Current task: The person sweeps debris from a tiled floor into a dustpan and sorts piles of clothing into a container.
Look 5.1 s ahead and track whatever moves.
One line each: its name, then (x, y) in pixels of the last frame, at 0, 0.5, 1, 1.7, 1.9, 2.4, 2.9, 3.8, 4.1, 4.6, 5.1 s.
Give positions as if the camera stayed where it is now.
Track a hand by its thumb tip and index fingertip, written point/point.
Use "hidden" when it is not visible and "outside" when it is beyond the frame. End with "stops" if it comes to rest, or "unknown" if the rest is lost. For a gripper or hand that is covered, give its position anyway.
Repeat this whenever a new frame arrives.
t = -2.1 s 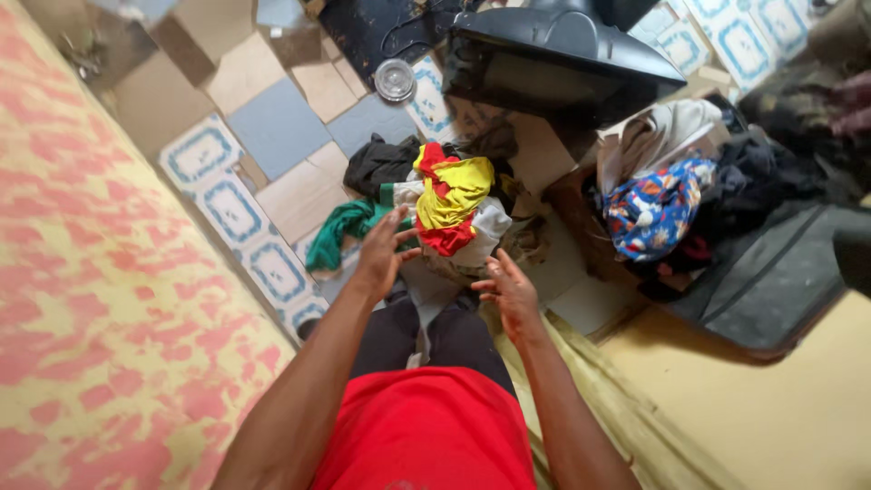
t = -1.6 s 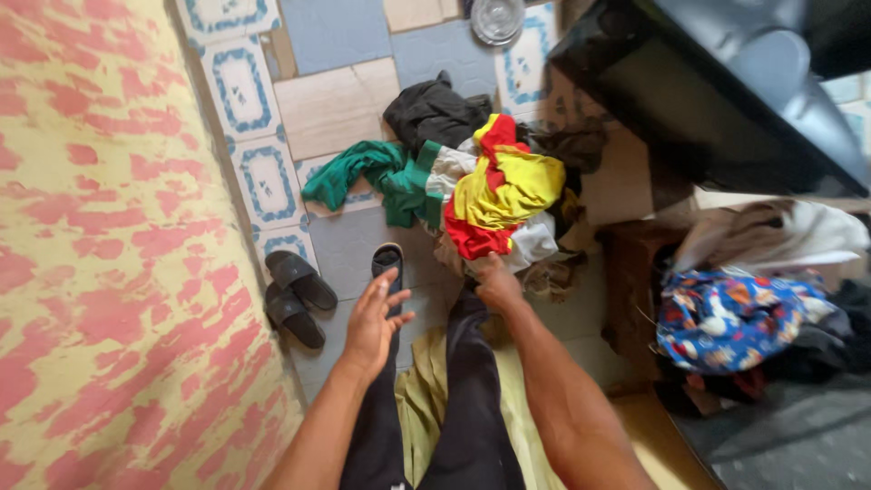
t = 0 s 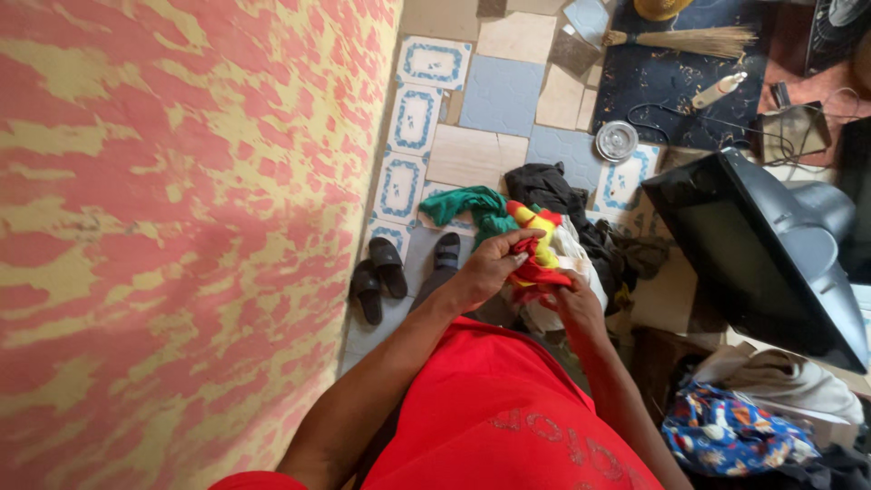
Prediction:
red and yellow garment: (538, 256) (497, 223) (491, 214) (477, 186) (459, 164) (399, 125) stops
black slide sandal: (366, 293) (366, 293) (366, 293) (366, 293) (366, 293) (366, 293) (366, 293) (366, 293) (366, 293) (367, 284) (384, 238)
left hand: (529, 258)/(545, 237) (476, 217)/(484, 191) (447, 186)/(465, 153) (438, 143)/(436, 124) (424, 120)/(420, 102) (361, 107)/(356, 88) (371, 184)/(373, 173) (382, 280)/(381, 270) (381, 292)/(377, 289) (373, 280)/(365, 285) (388, 243)/(384, 243)
right hand: (552, 283)/(547, 277) (501, 212)/(498, 205) (457, 206)/(477, 181) (462, 173)/(479, 148) (464, 175)/(477, 156) (463, 180)/(475, 168) (472, 214)/(484, 201) (451, 284)/(452, 265) (413, 265)/(414, 253) stops

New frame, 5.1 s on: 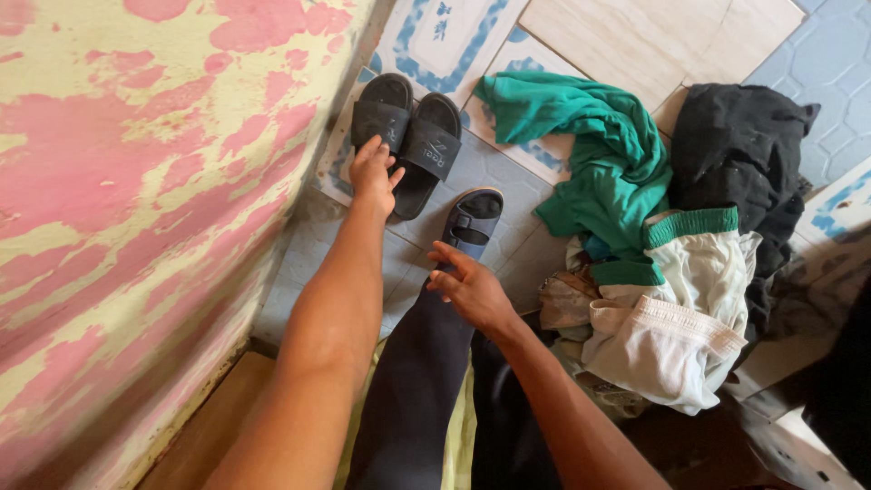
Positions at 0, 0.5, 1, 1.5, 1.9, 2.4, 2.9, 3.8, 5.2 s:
black slide sandal: (380, 122) (361, 131) stops
black slide sandal: (427, 152) (441, 140) (405, 156) (399, 172) stops
white garment with green cuffs: (676, 313) (676, 313) (676, 313) (676, 313) (672, 323) (670, 474) outside (826, 451) outside
left hand: (386, 148)/(378, 138) (430, 152)/(403, 135) (391, 158)/(367, 144) (576, 277)/(588, 255) (671, 363)/(671, 354) outside outside outside (556, 381)/(581, 241)
right hand: (436, 275)/(438, 243) (460, 274)/(463, 242) (462, 281)/(465, 250) (579, 336)/(588, 325) (640, 442)/(639, 429) outside outside outside unknown

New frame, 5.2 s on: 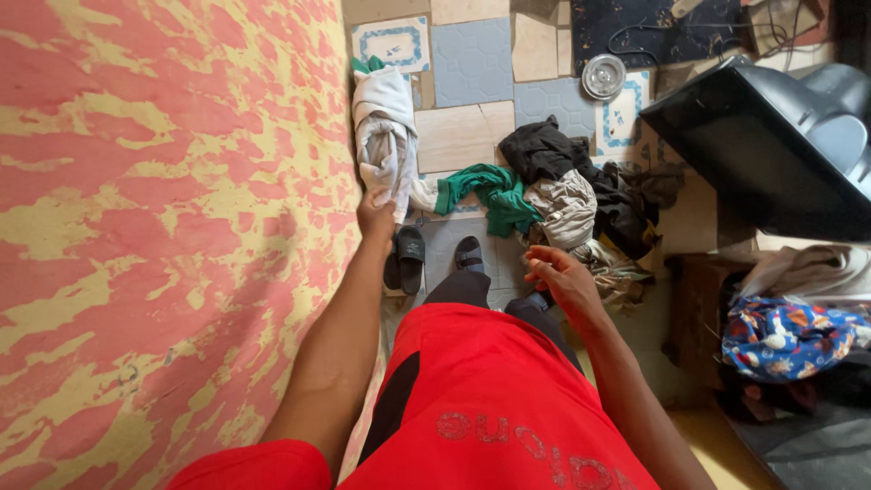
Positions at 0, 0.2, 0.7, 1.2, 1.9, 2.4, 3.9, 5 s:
white garment with green cuffs: (385, 136) (411, 180) stops
beige patterned garment: (612, 276) (612, 276) (612, 276) (612, 276) (607, 274) (609, 310) (377, 141) (365, 163)
yellow jersey: (646, 231) (646, 231) (646, 231) (646, 231) (646, 231) (646, 231) (646, 231) (623, 255)
left hand: (394, 202)/(386, 187) (440, 215)/(437, 202) (558, 264)/(562, 255) (599, 268)/(600, 262) (604, 275)/(593, 280) (620, 341)/(617, 340) (415, 194)/(410, 184) (590, 252)/(587, 246)
right hand: (536, 260)/(529, 250) (551, 267)/(545, 257) (611, 306)/(604, 299) (623, 316)/(621, 302) (603, 306)/(599, 305) (635, 299)/(626, 298) (517, 259)/(518, 260) (605, 263)/(603, 265)

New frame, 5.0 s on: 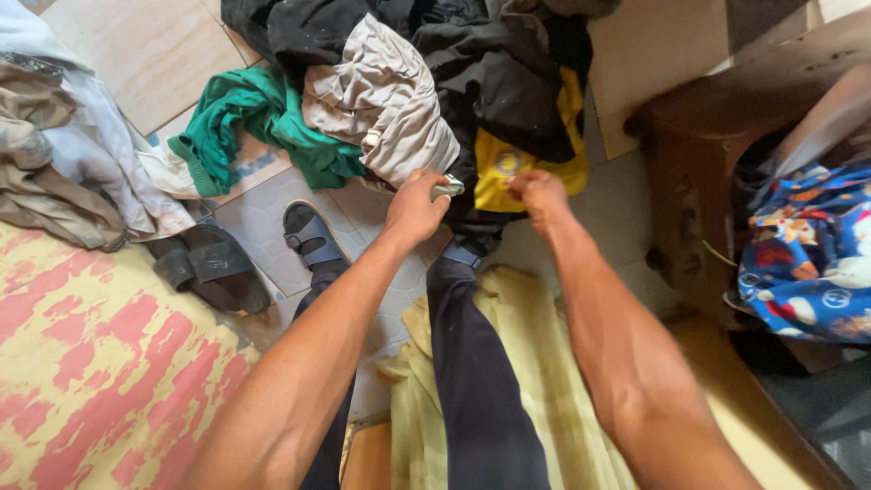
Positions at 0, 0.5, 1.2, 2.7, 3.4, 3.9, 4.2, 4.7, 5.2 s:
yellow jersey: (528, 163) (456, 227) (210, 286) (31, 180) stops
light grey crumpled garment: (381, 102) (381, 102) (381, 102) (346, 144) outside outside stops
turquoise and purple garment: hidden hidden hidden hidden (379, 168) (379, 168) (379, 168) (378, 186) (368, 259)
left hand: (446, 198)/(444, 182) (445, 253)/(462, 241) (138, 289)/(142, 253) (298, 209)/(310, 205) outside (265, 244)/(267, 232) (369, 207)/(376, 191) (374, 267)/(385, 231) (316, 288)/(311, 253)
right hand: (505, 182)/(507, 183) (486, 260)/(474, 257) (239, 293)/(229, 289) (365, 203)/(363, 209) (283, 252)/(291, 250) (350, 263)/(358, 249) (388, 248)/(395, 232) (417, 240)/(419, 242) (354, 253)/(346, 244)

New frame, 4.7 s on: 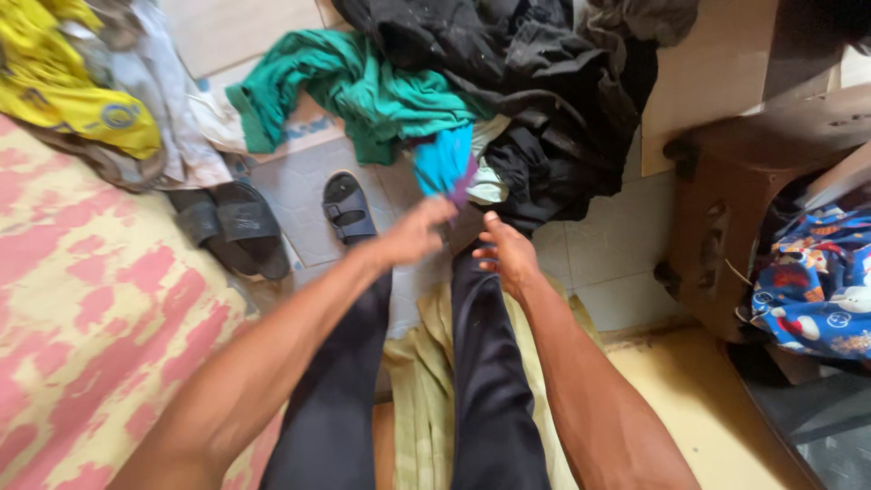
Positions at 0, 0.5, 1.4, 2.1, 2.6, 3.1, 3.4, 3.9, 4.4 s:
turquoise and purple garment: (446, 166) (442, 234) (52, 36) stops
bundle of black, green and mint clothes: (456, 71) (456, 71) (456, 71) (456, 71) (491, 97) (423, 159) (275, 188) (31, 163) (169, 128)
left hand: (437, 243)/(454, 209) (421, 250)/(413, 217) (151, 174)/(130, 160) (489, 98)/(527, 57) (486, 103)/(486, 80) (376, 214)/(379, 179) (179, 261)/(186, 236) outside (120, 183)/(126, 185)
right hand: (489, 222)/(484, 224) (444, 224)/(434, 215) (360, 212)/(365, 209) (537, 203)/(561, 188) (540, 188)/(556, 184) (472, 153)/(448, 159) (264, 167)/(274, 170) outside/(19, 174) (307, 218)/(327, 213)

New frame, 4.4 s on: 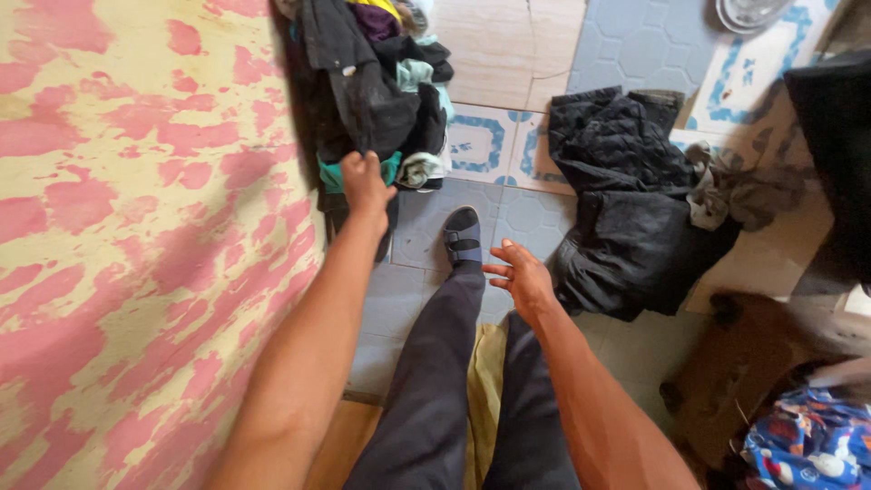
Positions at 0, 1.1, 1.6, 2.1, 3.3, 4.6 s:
black jacket bunched with grey cloth: (637, 211) (637, 211) (609, 214) (598, 328) (304, 35) (304, 35)
dark grey trousers: (656, 109) (656, 109) (656, 109) (656, 109) (656, 109) (637, 284)
left hand: (373, 156)/(363, 155) (666, 263)/(712, 220) (634, 272)/(636, 262) (615, 371)/(616, 357) (373, 161)/(358, 155) (621, 373)/(632, 368)
right hand: (508, 242)/(502, 241) (665, 307)/(664, 302) (648, 306)/(639, 305) (671, 326)/(638, 309) (549, 298)/(541, 295) (668, 321)/(640, 308)

